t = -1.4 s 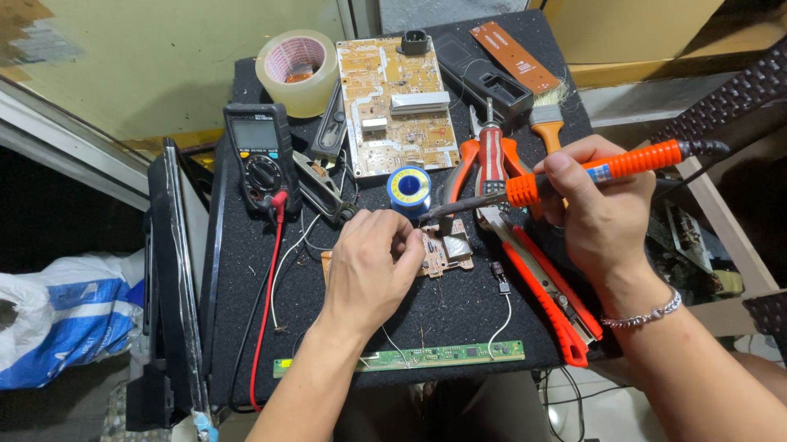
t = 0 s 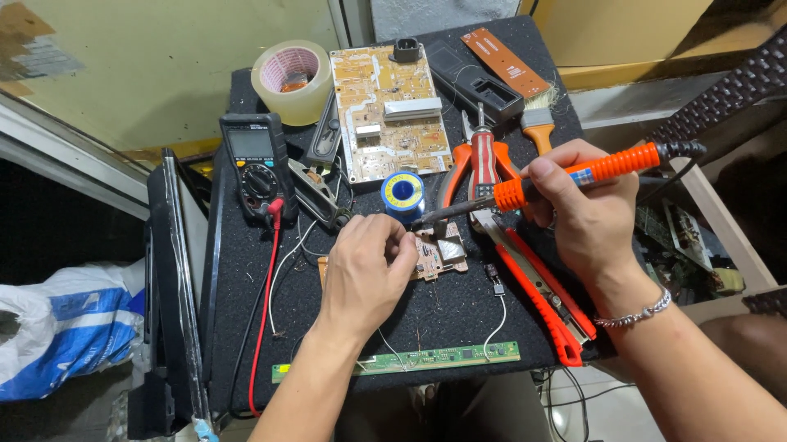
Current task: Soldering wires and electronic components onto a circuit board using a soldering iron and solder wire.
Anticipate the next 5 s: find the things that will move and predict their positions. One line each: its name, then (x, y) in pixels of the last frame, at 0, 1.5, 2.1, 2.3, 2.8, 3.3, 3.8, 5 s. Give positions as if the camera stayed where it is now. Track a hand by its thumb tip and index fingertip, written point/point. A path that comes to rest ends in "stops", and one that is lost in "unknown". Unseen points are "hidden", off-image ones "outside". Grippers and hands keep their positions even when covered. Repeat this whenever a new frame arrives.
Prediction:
orange soldering iron: (544, 187) (546, 187) (552, 184) (549, 186) (540, 188) (536, 189) (543, 186) outside
left hand: (407, 237)/(398, 250) (407, 239)/(398, 252) (405, 237)/(397, 250) (403, 239)/(394, 252) (404, 240)/(395, 253) (404, 237)/(395, 251) (405, 237)/(395, 248) (475, 342)/(466, 346)
right hand: (535, 160)/(528, 179) (537, 159)/(532, 178) (551, 153)/(541, 175) (545, 160)/(536, 179) (533, 167)/(531, 183) (528, 168)/(526, 185) (537, 164)/(532, 179) outside/(757, 434)

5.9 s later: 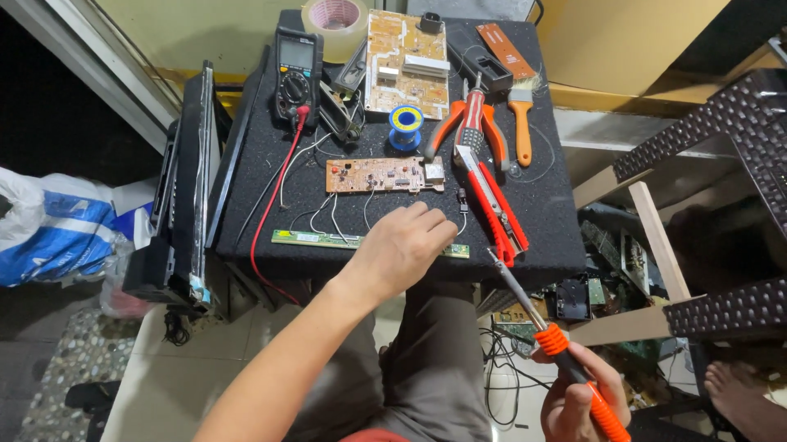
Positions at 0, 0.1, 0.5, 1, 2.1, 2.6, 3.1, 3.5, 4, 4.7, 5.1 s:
orange soldering iron: (561, 352) (559, 354) (570, 350) (491, 244) (565, 339) (560, 311) (557, 300) (557, 301) (556, 302) (550, 304) (549, 307)
left hand: (447, 233)/(440, 240) (447, 234)/(446, 236) (433, 225)/(440, 221) (426, 225)/(424, 225) (445, 234)/(446, 240) (437, 232)/(440, 241) stops
right hand: (579, 386)/(574, 345) (579, 385)/(572, 347) (584, 394)/(591, 347) (465, 263)/(476, 237) (579, 363)/(583, 338) (585, 313)/(569, 307) (585, 296)/(565, 296) (585, 298)/(566, 298) (583, 301)/(565, 299) (568, 305)/(557, 297) (562, 318)/(554, 299)

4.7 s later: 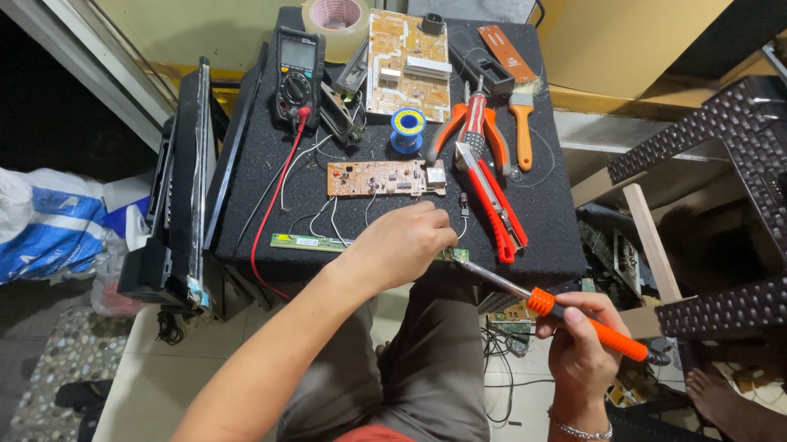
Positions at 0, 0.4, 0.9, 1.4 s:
right hand: (570, 310)/(559, 301) (564, 322)/(556, 303) stops

